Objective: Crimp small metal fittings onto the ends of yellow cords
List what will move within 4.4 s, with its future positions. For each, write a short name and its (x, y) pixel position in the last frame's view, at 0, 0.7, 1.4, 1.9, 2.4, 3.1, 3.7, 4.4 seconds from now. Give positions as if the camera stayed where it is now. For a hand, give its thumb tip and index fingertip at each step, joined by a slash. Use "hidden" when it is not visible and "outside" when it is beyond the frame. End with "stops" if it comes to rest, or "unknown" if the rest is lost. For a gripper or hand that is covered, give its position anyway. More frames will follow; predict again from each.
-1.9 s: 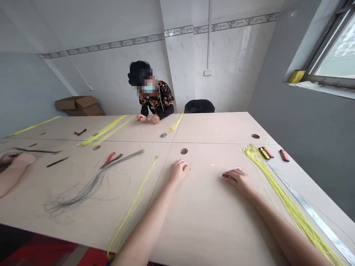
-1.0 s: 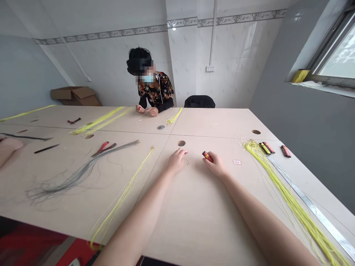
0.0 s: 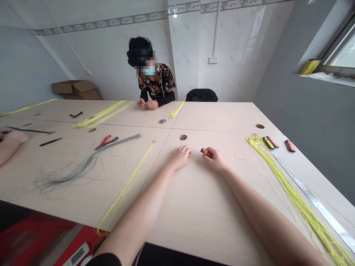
red and black lighter: (207, 153) (210, 155) (208, 158) (206, 160) (206, 159) (207, 155) stops
left hand: (189, 154)/(191, 156) (198, 158)/(201, 159) (198, 158)/(201, 159) (198, 160)/(201, 160) (197, 159)/(200, 160) (195, 163)/(200, 164) (195, 162)/(197, 164) (194, 157)/(196, 159)
right hand: (204, 155)/(208, 157) (205, 158)/(212, 161) (205, 161)/(210, 163) (206, 164)/(209, 165) (205, 162)/(210, 163) (204, 158)/(211, 159) (205, 160)/(211, 160) (204, 159)/(209, 161)

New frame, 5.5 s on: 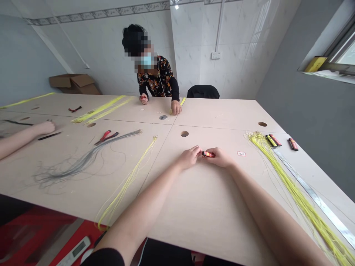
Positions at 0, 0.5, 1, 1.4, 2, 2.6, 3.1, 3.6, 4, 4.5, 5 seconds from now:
left hand: (197, 155)/(201, 156) (199, 154)/(201, 156) (205, 158)/(202, 157) (205, 156)/(202, 157) (201, 156)/(200, 158) stops
right hand: (207, 159)/(210, 160) (206, 158)/(212, 159) (205, 152)/(213, 154) (204, 152)/(209, 157) (204, 154)/(208, 157) stops

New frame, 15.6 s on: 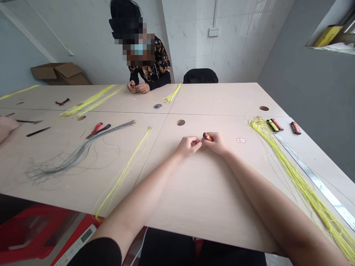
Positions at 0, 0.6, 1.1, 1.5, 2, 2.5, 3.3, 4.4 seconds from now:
small metal fitting on thin cord: (201, 142) (201, 141) (200, 142) (200, 142) (200, 142) (196, 136) stops
left hand: (202, 143)/(199, 147) (201, 143)/(198, 148) (200, 144)/(199, 147) (199, 143)/(200, 147) (199, 143)/(199, 148) (197, 135)/(195, 141) (198, 136)/(198, 143) (199, 137)/(198, 143)
right hand: (203, 141)/(207, 143) (204, 141)/(209, 143) (204, 142)/(206, 144) (203, 142)/(206, 144) (205, 139)/(206, 141) (209, 132)/(214, 139) (201, 140)/(206, 147) (200, 139)/(205, 145)

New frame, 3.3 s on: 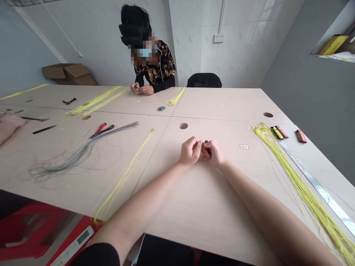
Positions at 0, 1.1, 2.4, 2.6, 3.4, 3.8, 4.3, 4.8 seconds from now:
red and black lighter: (207, 146) (207, 145) (215, 141) (214, 141) (211, 142) (210, 143) (213, 140) (214, 140)
right hand: (204, 145)/(209, 153) (203, 143)/(208, 150) (203, 140)/(204, 144) stops

